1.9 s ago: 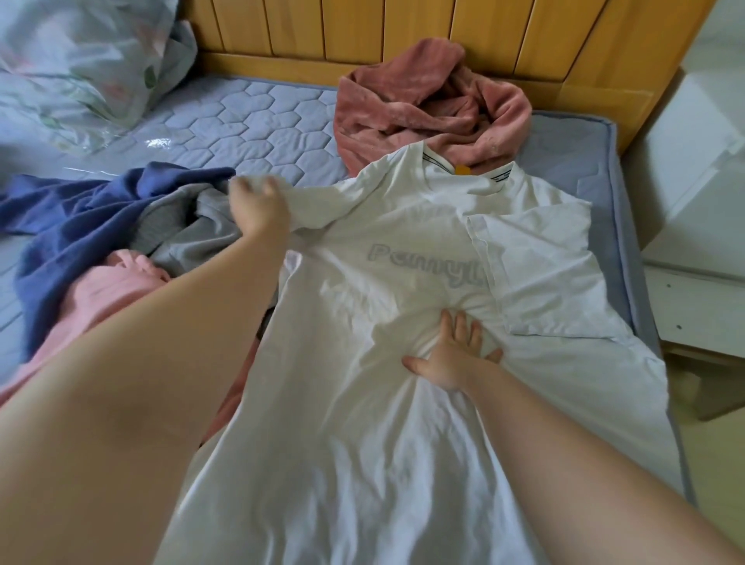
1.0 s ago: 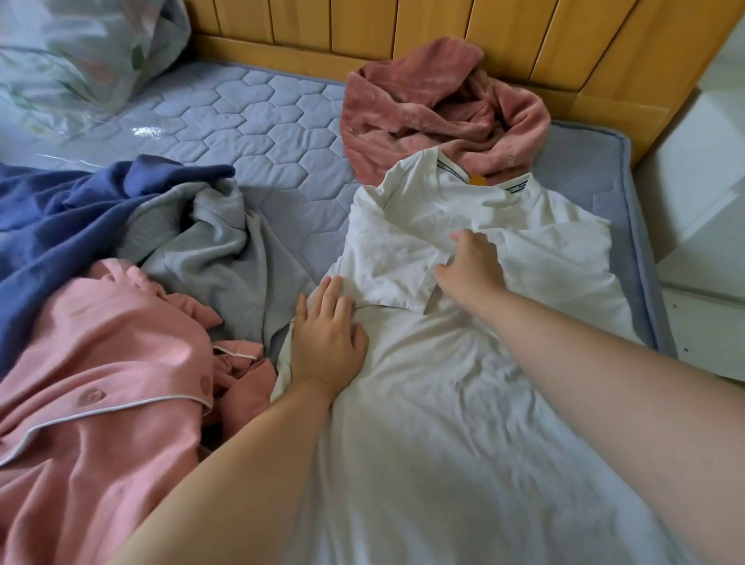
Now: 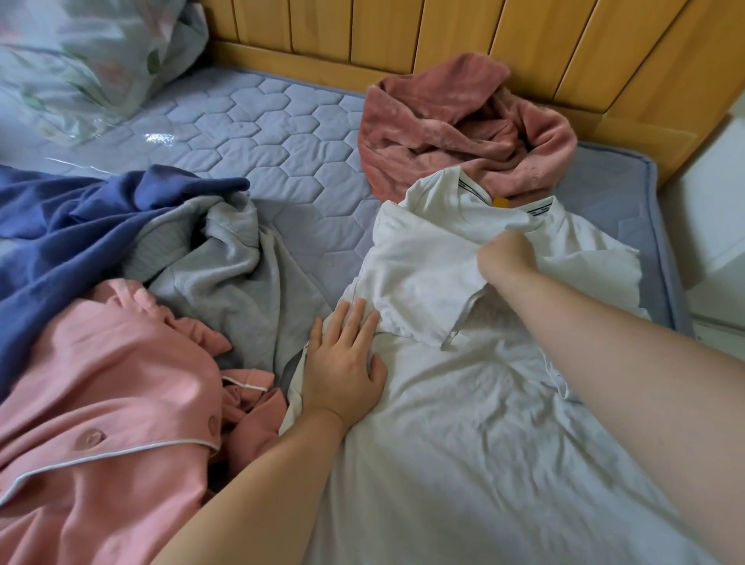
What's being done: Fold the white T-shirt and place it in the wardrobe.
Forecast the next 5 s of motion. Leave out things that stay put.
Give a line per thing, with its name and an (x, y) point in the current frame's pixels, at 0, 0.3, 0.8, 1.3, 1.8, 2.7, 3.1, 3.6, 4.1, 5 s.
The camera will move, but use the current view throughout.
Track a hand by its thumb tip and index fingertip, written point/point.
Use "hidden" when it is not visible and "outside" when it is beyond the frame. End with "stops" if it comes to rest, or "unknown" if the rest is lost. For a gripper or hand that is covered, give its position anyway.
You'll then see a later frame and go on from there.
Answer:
white T-shirt: (483, 379) (481, 378) (479, 374) (480, 378) (479, 373) (487, 387) (490, 388) (486, 391) (506, 432) outside
left hand: (372, 357)/(372, 319) (371, 356)/(373, 320) (376, 357)/(392, 315) (377, 357)/(389, 314) (376, 355)/(389, 326) (374, 348)/(380, 321) (374, 349)/(379, 320) (358, 348)/(353, 319) (471, 436)/(473, 423) outside
right hand: (491, 252)/(498, 247) (486, 253)/(483, 273) (483, 256)/(476, 284) (466, 327)/(471, 321) (490, 258)/(498, 242) (463, 339)/(449, 344) (433, 299)/(432, 280) (490, 312)/(514, 283) (535, 461)/(532, 402) outside

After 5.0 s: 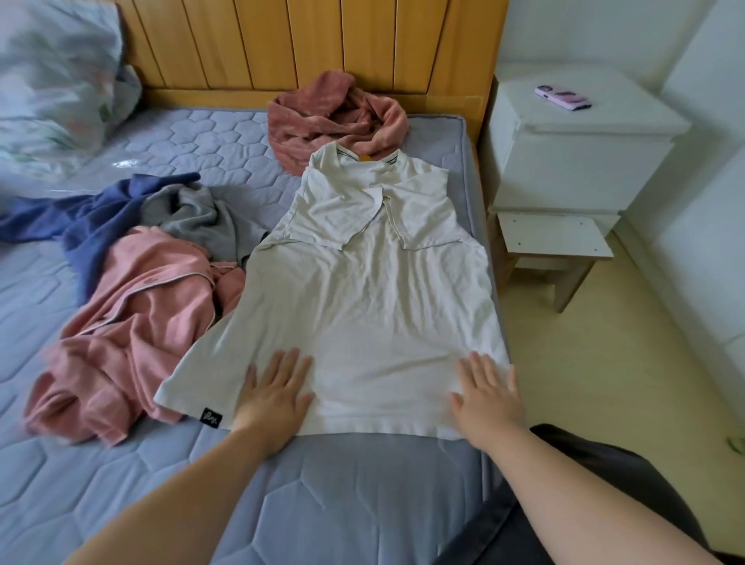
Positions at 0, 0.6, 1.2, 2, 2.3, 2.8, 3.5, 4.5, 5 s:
white T-shirt: (361, 297) (365, 296) (378, 276) (380, 284) (376, 285) (372, 275) (367, 259) (371, 298) (373, 311)
left hand: (310, 387)/(304, 351) (358, 321)/(345, 296) (365, 237)/(354, 214) (366, 251)/(363, 234) (365, 253)/(362, 235) (364, 254)/(361, 238) (360, 251)/(355, 232) (311, 243)/(315, 241) (302, 254)/(296, 270)
right hand: (454, 383)/(463, 350) (467, 334)/(478, 307) (406, 240)/(410, 218) (426, 190)/(439, 192) (430, 181)/(442, 186) (414, 194)/(411, 205) (389, 182)/(383, 181) (423, 255)/(415, 248) (430, 263)/(443, 273)

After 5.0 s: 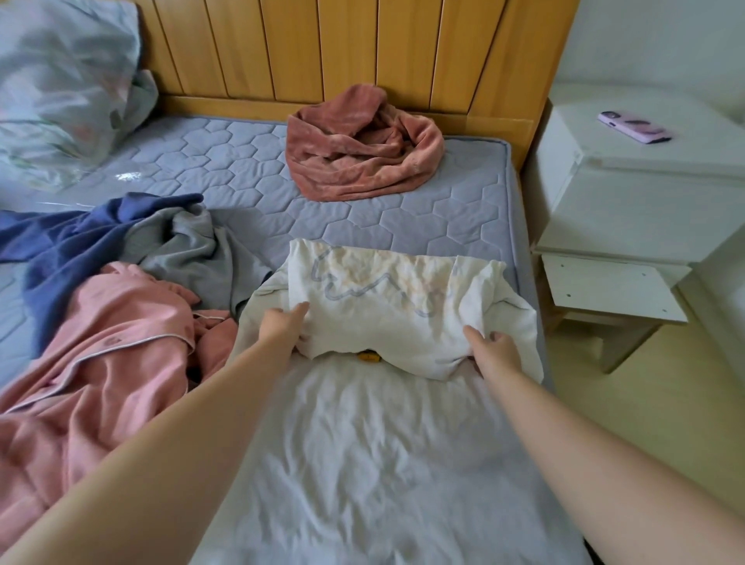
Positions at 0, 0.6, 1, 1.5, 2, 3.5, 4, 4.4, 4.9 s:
white T-shirt: (390, 384) (396, 384) (401, 373) (398, 370) (393, 383) (405, 354) (411, 355) (401, 310) (396, 352)
left hand: (308, 306)/(301, 322) (308, 301)/(307, 304) (299, 269)/(286, 279) (298, 255)/(286, 272) (382, 323)/(381, 293) (378, 287)/(380, 244) (342, 277)/(352, 263) (299, 188)/(307, 189) (268, 283)/(277, 282)
right hand: (466, 329)/(481, 339) (477, 314)/(479, 323) (502, 283)/(517, 294) (494, 264)/(514, 278) (450, 321)/(451, 294) (454, 286)/(458, 244) (473, 271)/(468, 265) (510, 176)/(497, 180) (542, 306)/(524, 287)

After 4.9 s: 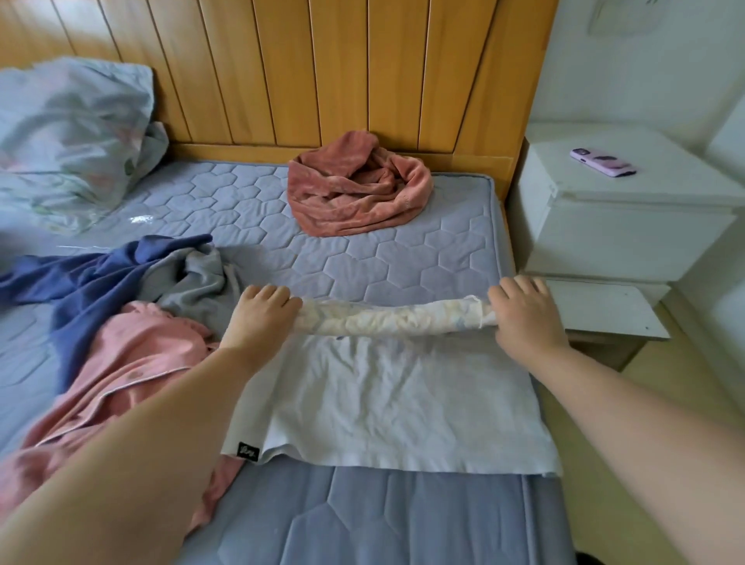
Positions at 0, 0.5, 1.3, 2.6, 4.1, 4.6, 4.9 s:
white T-shirt: (393, 379) (379, 404) (370, 406) (377, 405) (396, 405) stops
left hand: (275, 318)/(283, 317) (265, 449)/(277, 445) (430, 396)/(423, 361) (420, 392)/(413, 359) (268, 386)/(251, 402) (249, 399)/(218, 375) (252, 401)/(234, 373)
right hand: (524, 332)/(506, 315) (535, 471)/(514, 458) (519, 392)/(523, 387) (544, 402)/(555, 443) (386, 439)/(398, 410) (390, 443)/(399, 414) (398, 448)/(405, 417)

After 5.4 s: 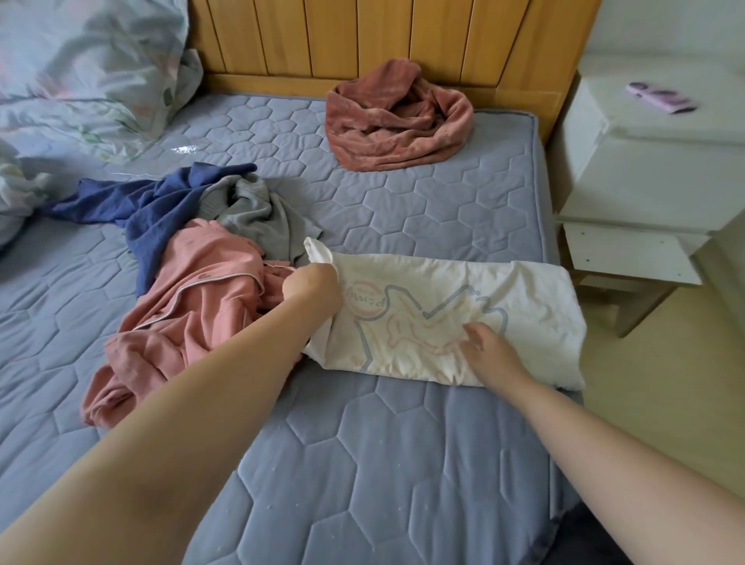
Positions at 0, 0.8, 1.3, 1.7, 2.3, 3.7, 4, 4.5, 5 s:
white T-shirt: (442, 318) (455, 319) (484, 326) (486, 324) (475, 325) stops
left hand: (322, 289)/(316, 279) (352, 289)/(348, 285) (426, 301)/(433, 286) (425, 322)/(419, 303) (382, 291)/(393, 303) (384, 302)/(390, 319) stops
right hand: (461, 342)/(463, 325) (475, 345)/(480, 333) (493, 314)/(482, 329) (462, 300)/(471, 307) (451, 296)/(453, 309) (460, 258)/(467, 272) (466, 259)/(463, 260) (473, 271)/(461, 256) (480, 257)/(477, 259)

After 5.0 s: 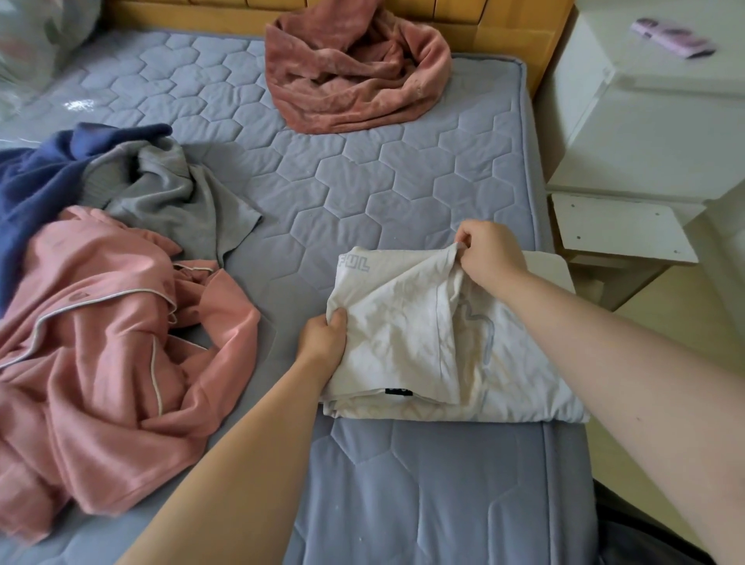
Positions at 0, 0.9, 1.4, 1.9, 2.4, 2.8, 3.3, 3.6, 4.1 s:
white T-shirt: (452, 335) (452, 336) (456, 333) (524, 326) (520, 327) (525, 334) (456, 364) (449, 360) (452, 357)
left hand: (338, 306)/(348, 330) (377, 325)/(364, 332) (372, 329)/(359, 323) (566, 297)/(538, 278) (491, 314)/(459, 314) (527, 354)/(473, 340) (423, 332)/(431, 290) (453, 441)/(476, 355) (497, 439)/(482, 380)
right hand: (461, 247)/(457, 249) (432, 340)/(458, 340) (425, 334)/(424, 321) (601, 327)/(587, 332) (560, 337)/(563, 338) (558, 370)/(548, 378) (572, 346)/(569, 367) (509, 357)/(527, 354) (537, 361)/(547, 361)

